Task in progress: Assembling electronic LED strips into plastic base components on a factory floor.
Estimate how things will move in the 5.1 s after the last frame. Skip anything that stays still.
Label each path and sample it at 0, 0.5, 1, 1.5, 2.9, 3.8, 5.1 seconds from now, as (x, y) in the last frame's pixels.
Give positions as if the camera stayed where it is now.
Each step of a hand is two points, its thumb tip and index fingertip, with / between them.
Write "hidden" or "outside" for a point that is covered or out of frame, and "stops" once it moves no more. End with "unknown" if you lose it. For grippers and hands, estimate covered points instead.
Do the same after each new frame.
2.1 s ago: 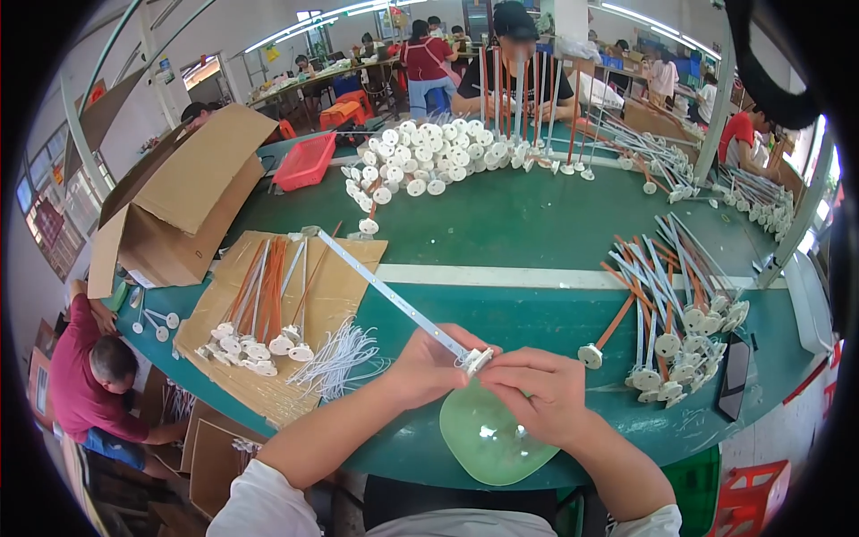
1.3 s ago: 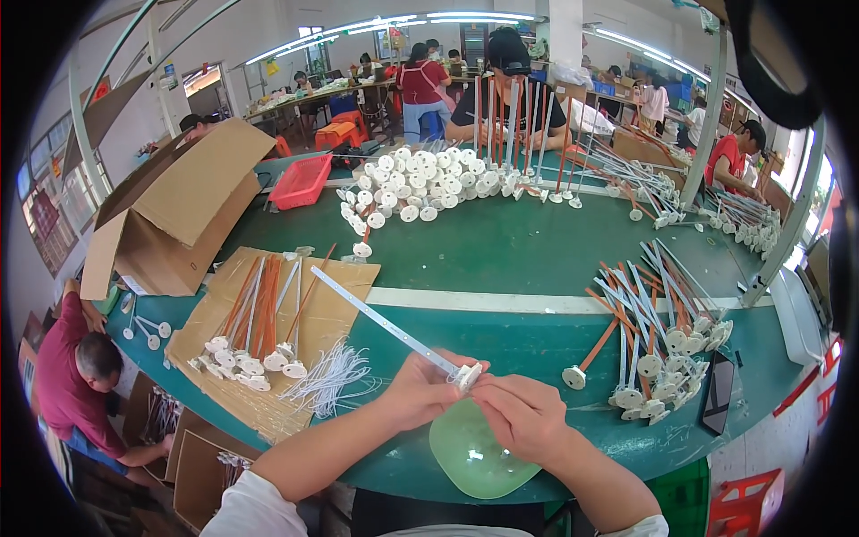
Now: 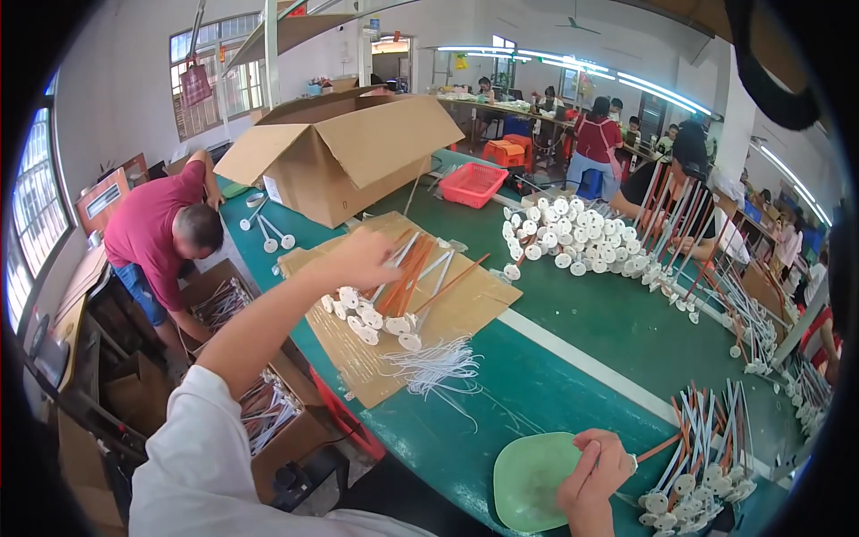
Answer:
LED strip with white round base: hidden hidden hidden (714, 445) (600, 353) (561, 335) (561, 343)
left hand: (395, 276)/(383, 265) (387, 312)/(369, 296) (588, 408)/(576, 425) (577, 385)/(575, 412) (575, 437)/(591, 425) (574, 423)/(591, 395) (571, 450)/(591, 427)
right hand: (591, 446)/(586, 445) (586, 444)/(580, 441) (624, 432)/(630, 423) (701, 486)/(701, 464) (593, 439)/(599, 422) (554, 467)/(566, 446) (528, 495)/(529, 488)

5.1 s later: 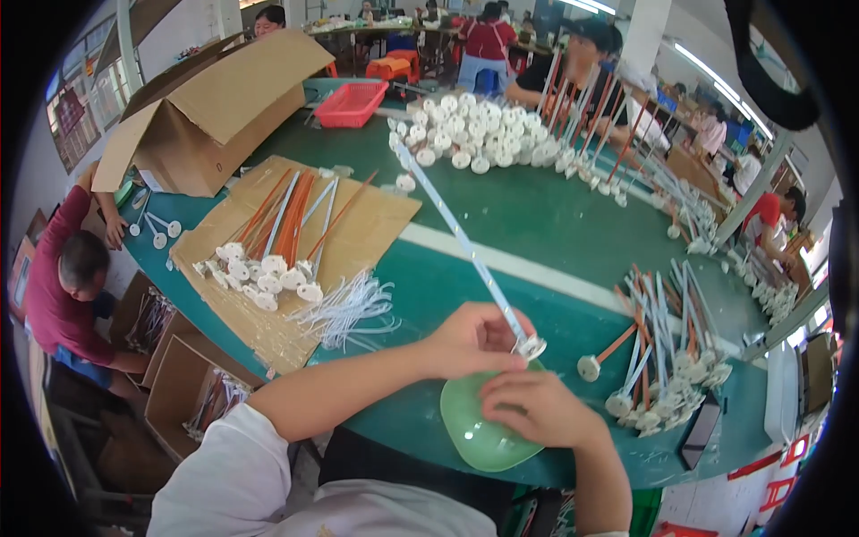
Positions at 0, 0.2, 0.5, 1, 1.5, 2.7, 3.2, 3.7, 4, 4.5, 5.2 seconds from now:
LED strip with white round base: (468, 250) (459, 251) (463, 265) (453, 270) (452, 268) (459, 270) (455, 273) (461, 279) (458, 281) (447, 301) (449, 296)
left hand: (516, 366)/(531, 336) (514, 356)/(528, 321) (510, 355)/(526, 318) (511, 348)/(521, 309) (510, 334)/(519, 306) (511, 342)/(523, 314) (511, 339)/(523, 314) (505, 332)/(520, 308) (509, 329)/(521, 309) (512, 355)/(521, 304) (510, 351)/(517, 300)
right hand: (487, 426)/(485, 419) (498, 388)/(501, 381) (513, 374)/(515, 370) (532, 351)/(538, 337) (537, 353)/(540, 344) (542, 345)/(542, 338) (544, 344)/(544, 337) (541, 348)/(538, 336) (545, 348)/(545, 343) (538, 352)/(540, 341) (534, 356)/(539, 352)

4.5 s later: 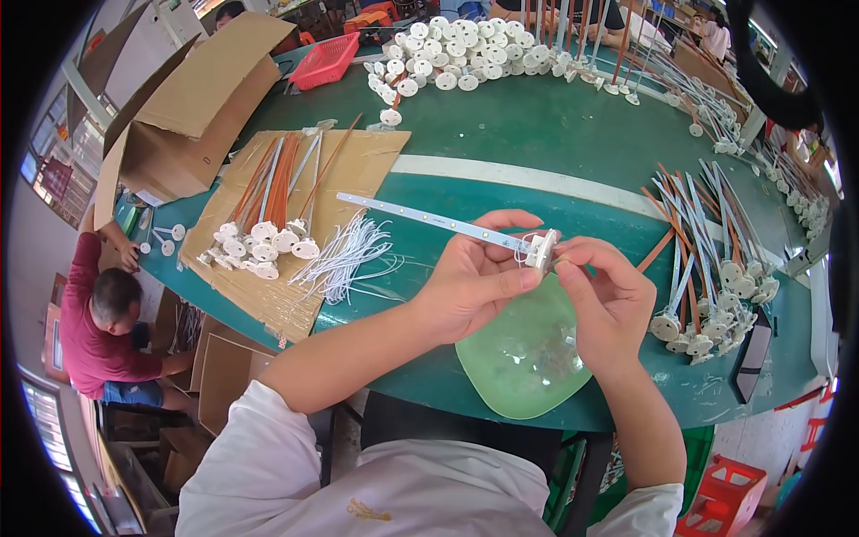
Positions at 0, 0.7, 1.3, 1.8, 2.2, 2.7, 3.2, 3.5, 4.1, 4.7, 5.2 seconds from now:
LED strip with white round base: (444, 223) (444, 216) (429, 211) (420, 198) (422, 95) (237, 209) hidden hidden hidden hidden hidden
LED strip with white round base: hidden hidden hidden hidden hidden hidden hidden hidden hidden (627, 365) (549, 185)
left hand: (530, 276)/(534, 215) (527, 272)/(529, 211) (527, 286)/(535, 233) (532, 285)/(538, 239) (500, 234)/(503, 197) (245, 213)/(239, 209) (375, 208)/(360, 202) (526, 204)/(515, 218) (542, 220)/(528, 234) (535, 221)/(520, 232) (536, 227)/(529, 236)
right hand: (562, 269)/(562, 256) (557, 275)/(562, 269) (558, 279)/(559, 273) (556, 276)/(555, 262) (564, 265)/(560, 256) (541, 278)/(544, 275) (530, 282)/(534, 280) (538, 284)/(543, 280) (656, 313)/(654, 275) (606, 386)/(636, 371) (599, 230)/(605, 226)

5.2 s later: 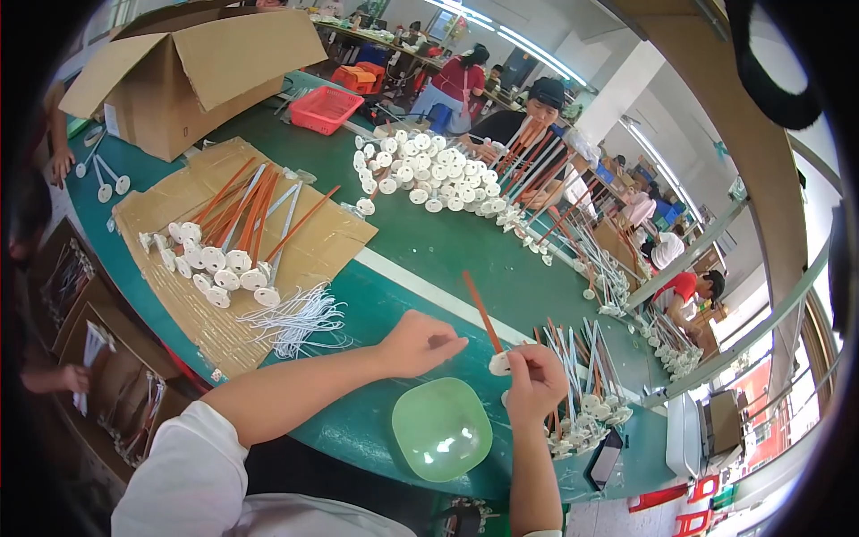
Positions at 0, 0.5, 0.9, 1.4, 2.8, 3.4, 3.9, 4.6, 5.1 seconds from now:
LED strip with white round base: (485, 320) (471, 301) (456, 299) (458, 292) (440, 283) (441, 281) (440, 280) (440, 277) (406, 264)
left hand: (461, 344)/(451, 348) (467, 371)/(467, 369) (456, 384)/(471, 367) (460, 369)/(472, 353) (461, 353)/(463, 338) (461, 356)/(463, 342) unknown
right hand: (510, 358)/(516, 357) (463, 376)/(476, 361) (473, 381)/(475, 376) (480, 372)/(486, 363) (448, 437)/(445, 400) (444, 416)/(443, 397) (439, 416)/(439, 401) (444, 401)/(444, 393) (499, 368)/(495, 365)

